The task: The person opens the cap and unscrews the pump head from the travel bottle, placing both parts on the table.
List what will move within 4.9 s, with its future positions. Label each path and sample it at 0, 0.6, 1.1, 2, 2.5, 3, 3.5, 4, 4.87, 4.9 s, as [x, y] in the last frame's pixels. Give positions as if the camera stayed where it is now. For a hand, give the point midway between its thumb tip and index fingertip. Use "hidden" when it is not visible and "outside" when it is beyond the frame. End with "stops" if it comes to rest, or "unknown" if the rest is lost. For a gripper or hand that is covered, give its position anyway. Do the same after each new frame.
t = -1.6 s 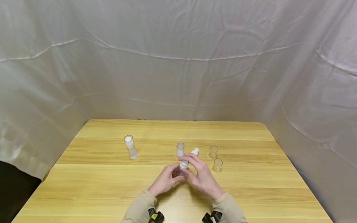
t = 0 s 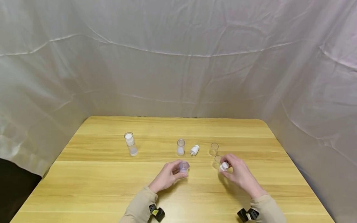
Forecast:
clear travel bottle body: [184, 168] [184, 167] [183, 167] [184, 167] [183, 167] [183, 167] [183, 167] [182, 166] [181, 157] [182, 157]
white pump head: [224, 166] [222, 173] [220, 172] [222, 173] [215, 172] [200, 165] [198, 161] stops
left hand: [190, 170] [190, 170] [190, 170] [189, 170] [189, 170] [189, 169] [189, 169] [188, 167] [184, 156] [184, 156]
right hand: [222, 169] [220, 175] [218, 175] [218, 170] [213, 173] [200, 164] [198, 158] [198, 158] [202, 163] [202, 163]

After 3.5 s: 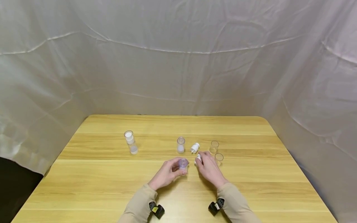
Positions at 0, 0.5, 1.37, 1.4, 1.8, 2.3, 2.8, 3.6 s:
clear travel bottle body: [183, 165] [182, 164] [181, 155] stops
left hand: [189, 167] [188, 165] [184, 154] [184, 154] [175, 149] [130, 135] [136, 141] unknown
right hand: [198, 156] [198, 156] [202, 161] [202, 161] [206, 158] [220, 152] [225, 149] unknown

